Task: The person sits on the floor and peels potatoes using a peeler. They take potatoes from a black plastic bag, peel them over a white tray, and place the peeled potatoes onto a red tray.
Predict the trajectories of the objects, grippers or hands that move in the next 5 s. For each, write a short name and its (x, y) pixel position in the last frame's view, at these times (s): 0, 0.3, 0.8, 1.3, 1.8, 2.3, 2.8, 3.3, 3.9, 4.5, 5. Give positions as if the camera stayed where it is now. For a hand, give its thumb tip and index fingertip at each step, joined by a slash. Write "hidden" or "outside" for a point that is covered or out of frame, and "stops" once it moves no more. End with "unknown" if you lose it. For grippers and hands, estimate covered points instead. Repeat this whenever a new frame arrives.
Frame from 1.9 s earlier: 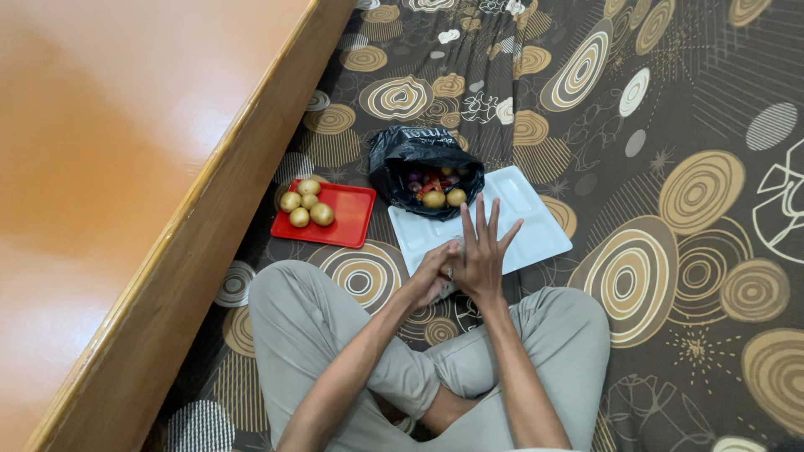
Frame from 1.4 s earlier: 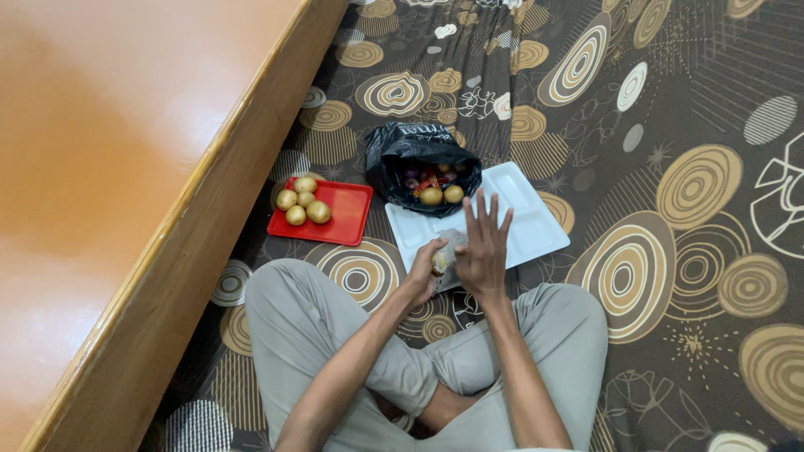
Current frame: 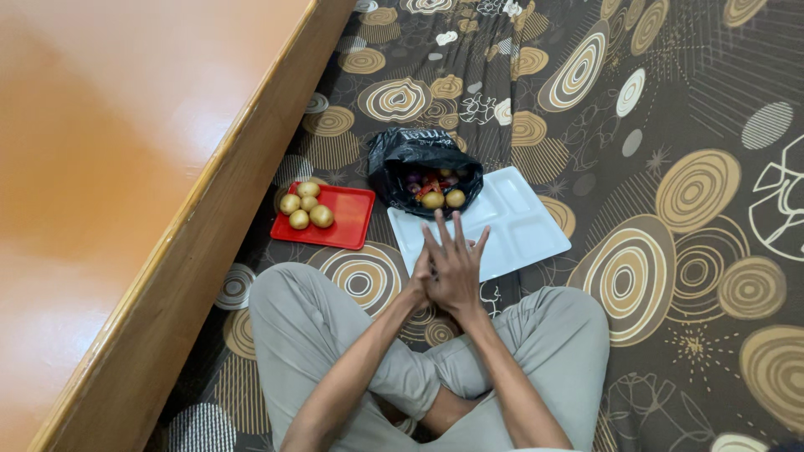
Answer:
yellow potato: hidden hidden hidden hidden (472, 258) (458, 258) (444, 258) (439, 256) (434, 237) (451, 228) (448, 229)
small grey cloth: (435, 274) (435, 274) (435, 276) (432, 265) (434, 263) (435, 260) (450, 255) (446, 249) (441, 236) (432, 229) (430, 231)
left hand: (428, 237)/(457, 233) (442, 249)/(466, 242) (429, 243)/(444, 245) (431, 243)/(454, 245) (436, 246)/(466, 242) (422, 244)/(448, 245) (433, 240)/(458, 257) (436, 234)/(447, 234) (418, 228)/(451, 227) (411, 225)/(446, 223) (407, 229)/(444, 225)
right hand: (417, 271)/(422, 223) (422, 263)/(421, 224) (430, 253)/(429, 219) (425, 262)/(428, 223) (413, 274)/(414, 228) (425, 258)/(431, 214) (442, 252)/(453, 206) (444, 247)/(462, 210) (461, 257)/(450, 219) (437, 263)/(421, 233) (436, 257)/(427, 229)

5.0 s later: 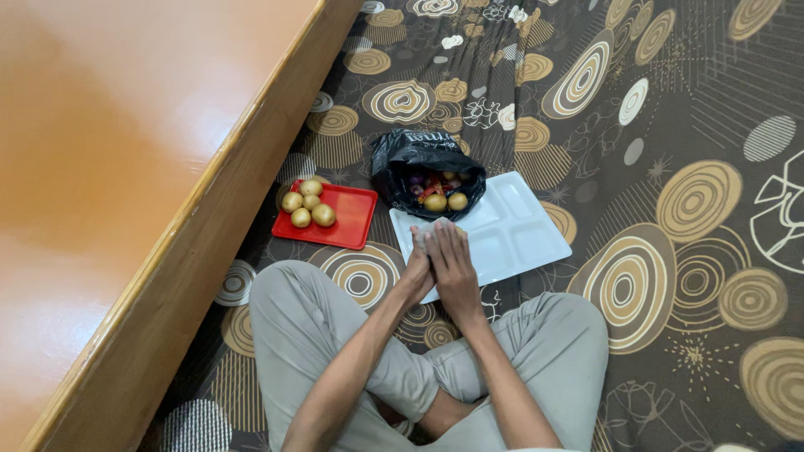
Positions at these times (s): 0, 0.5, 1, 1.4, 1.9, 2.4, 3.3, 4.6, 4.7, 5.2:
yellow potato: (451, 231) (448, 231) (430, 243) (442, 233) (443, 252) (459, 269) (423, 242) stops
small grey cloth: (433, 234) (426, 236) (443, 238) (415, 234) (454, 242) (478, 238) (429, 244) (428, 233) (432, 235) (438, 234)
left hand: (410, 230)/(447, 228) (408, 230)/(443, 224) (410, 228)/(444, 225) (421, 231)/(437, 221) (426, 235)/(455, 247) (445, 243)/(466, 262) (407, 230)/(435, 232) (409, 230)/(441, 230) (407, 229)/(441, 225) (407, 228)/(443, 222)
right hand: (438, 259)/(431, 231) (432, 261)/(423, 236) (463, 263)/(461, 225) (435, 269)/(418, 246) (471, 250)/(468, 221) (485, 237)/(485, 222) (437, 269)/(425, 229) (432, 263)/(421, 230) (438, 261)/(434, 224) (450, 260)/(441, 220)

